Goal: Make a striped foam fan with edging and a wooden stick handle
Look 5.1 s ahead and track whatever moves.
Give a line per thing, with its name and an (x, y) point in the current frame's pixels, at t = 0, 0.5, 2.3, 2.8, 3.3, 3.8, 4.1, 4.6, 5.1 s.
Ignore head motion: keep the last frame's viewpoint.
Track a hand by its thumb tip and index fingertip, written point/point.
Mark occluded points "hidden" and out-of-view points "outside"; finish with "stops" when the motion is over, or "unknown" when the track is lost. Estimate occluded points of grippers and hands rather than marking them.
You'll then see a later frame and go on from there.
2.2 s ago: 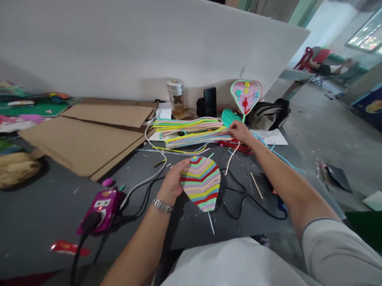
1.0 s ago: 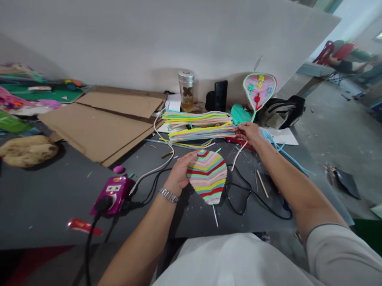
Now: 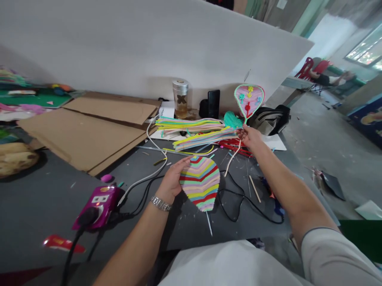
striped leaf-shaped fan: (201, 183) (198, 175) (195, 170) stops
bundle of pastel pipe cleaners: (197, 134) (195, 133) (195, 132) (193, 133) (192, 129) (188, 130) stops
left hand: (193, 161)/(194, 157) (191, 159)/(188, 146) (188, 156)/(183, 144) (190, 158)/(191, 147) stops

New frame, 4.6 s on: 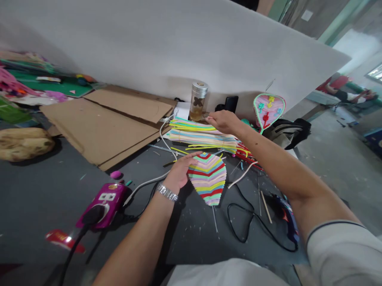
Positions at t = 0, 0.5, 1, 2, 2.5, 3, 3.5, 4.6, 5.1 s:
right hand: (208, 119)/(210, 123) (225, 145)/(224, 141) (225, 141)/(225, 137) (220, 145)/(218, 143) (197, 141)/(199, 144) (204, 146)/(201, 142) (195, 123)/(199, 123) (199, 144)/(196, 144) (197, 144)/(197, 144)

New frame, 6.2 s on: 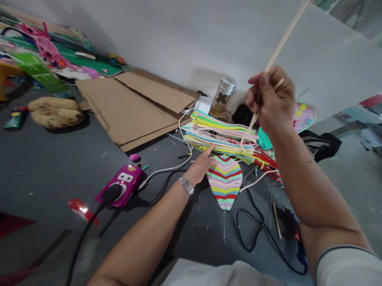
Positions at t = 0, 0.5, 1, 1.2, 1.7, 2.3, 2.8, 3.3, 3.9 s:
striped leaf-shaped fan: (225, 181) (223, 180) (223, 183) (230, 196) (269, 248) (288, 267) (281, 261) (272, 256) (260, 246)
cream pipe cleaner: (269, 68) (254, 80) (244, 122) (253, 168) (287, 217) (288, 223) (277, 213) (269, 206) (265, 197)
left hand: (217, 162)/(214, 146) (219, 163)/(220, 152) (226, 159)/(223, 153) (234, 172)/(228, 163) (268, 218)/(269, 194) (293, 230)/(286, 227) (281, 226)/(272, 224) (274, 217)/(265, 217) (265, 217)/(262, 191)
right hand: (260, 71)/(248, 85) (243, 69)/(246, 77) (258, 119)/(260, 132) (277, 185)/(278, 186) (322, 243)/(320, 248) (318, 246)/(318, 252) (316, 242)/(314, 246) (304, 239)/(295, 238) (291, 226)/(282, 225)

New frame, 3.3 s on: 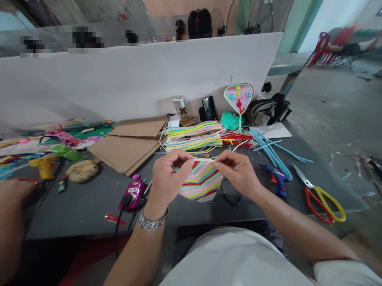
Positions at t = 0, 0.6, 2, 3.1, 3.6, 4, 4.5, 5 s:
striped leaf-shaped fan: (201, 181) (198, 181) (194, 206) (198, 210) (194, 208) (174, 203) (183, 204) (187, 206)
blue hot glue gun: (277, 178) (277, 178) (277, 176) (215, 208) (207, 211) (226, 185) (219, 182) (223, 185)
left hand: (192, 160)/(193, 164) (192, 164)/(192, 152) (182, 203)/(178, 199) (187, 208)/(187, 211) (182, 210)/(184, 215) (161, 207)/(164, 205) (172, 201)/(174, 205) (178, 200)/(180, 204)
right hand: (213, 164)/(216, 168) (210, 162)/(212, 166) (273, 180)/(284, 187) (207, 219)/(211, 218) (203, 220)/(206, 220) (213, 209)/(220, 190) (209, 218)/(212, 205) (215, 223)/(228, 213)

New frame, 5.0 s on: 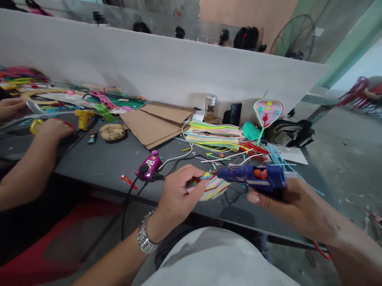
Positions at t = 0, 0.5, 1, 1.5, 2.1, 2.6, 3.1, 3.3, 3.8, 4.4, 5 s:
striped leaf-shaped fan: (211, 187) (213, 186) (215, 186) (214, 184) (214, 182) (211, 180) (208, 177) (207, 177) (205, 176) (205, 176) (206, 168)
blue hot glue gun: (253, 176) (255, 176) (258, 174) (259, 171) (259, 168) (258, 165) (256, 163) (256, 162) (253, 164) (251, 166) (221, 195)
left hand: (205, 178)/(205, 182) (206, 178)/(205, 182) (207, 178)/(206, 182) (204, 176)/(205, 180) (201, 174)/(201, 179) (198, 172)/(197, 175) (194, 170)/(193, 173) (193, 170)/(192, 173) (191, 169)/(189, 171) (190, 169)/(189, 171) (191, 170)/(192, 174)
right hand: (244, 203)/(253, 201) (246, 199)/(243, 194) (250, 200)/(251, 195) (251, 193)/(240, 179) (253, 189)/(239, 173) (251, 180)/(242, 173) (250, 174)/(240, 165) (249, 176)/(241, 166) (246, 176)/(244, 174) (240, 179)/(240, 177) (212, 204)/(217, 202)

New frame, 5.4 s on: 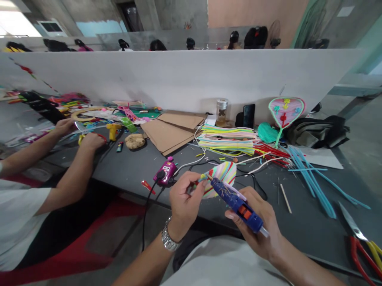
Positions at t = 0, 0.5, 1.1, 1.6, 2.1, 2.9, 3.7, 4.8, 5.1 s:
striped leaf-shaped fan: (220, 176) (217, 179) (216, 182) (217, 182) (216, 181) (216, 182) (213, 183) (210, 193) (209, 196)
blue hot glue gun: (238, 204) (242, 198) (250, 194) (254, 189) (254, 188) (256, 189) (247, 191) (284, 195) (280, 188)
cream pipe cleaner: (248, 160) (248, 160) (248, 160) (248, 160) (248, 160) (248, 160) (248, 160) (248, 160) (233, 157)
right hand: (229, 214)/(233, 211) (234, 208)/(239, 210) (241, 200)/(249, 206) (246, 196)/(253, 203) (246, 196)/(255, 205) (247, 195)/(256, 203) (240, 199)/(248, 205) (286, 203)/(288, 204) (226, 167)/(223, 168)

